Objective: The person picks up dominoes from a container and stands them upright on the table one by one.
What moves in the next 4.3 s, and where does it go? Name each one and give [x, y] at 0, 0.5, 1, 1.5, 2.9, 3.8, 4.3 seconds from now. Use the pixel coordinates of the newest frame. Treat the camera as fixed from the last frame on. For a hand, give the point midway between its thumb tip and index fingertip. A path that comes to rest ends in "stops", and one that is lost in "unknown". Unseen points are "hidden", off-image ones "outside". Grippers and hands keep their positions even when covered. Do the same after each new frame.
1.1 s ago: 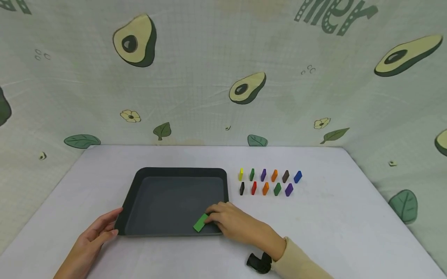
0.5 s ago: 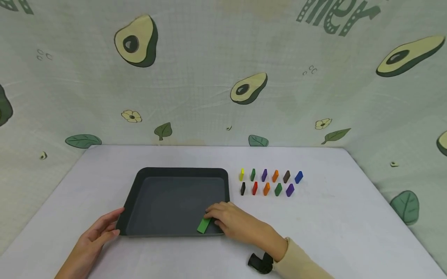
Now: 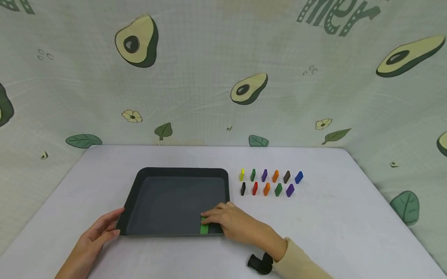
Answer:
green domino: [205, 226] [217, 227] [217, 225] [218, 223] [235, 204] [272, 181] [291, 177]
right hand: [210, 226] [211, 227] [213, 226] [215, 222] [240, 209] [277, 183] [298, 178]

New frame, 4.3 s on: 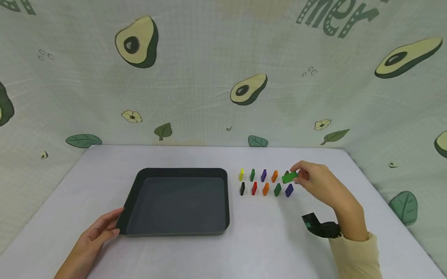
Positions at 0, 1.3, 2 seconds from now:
green domino: [290, 177] [302, 188] [302, 190]
right hand: [297, 179] [308, 189] [307, 192]

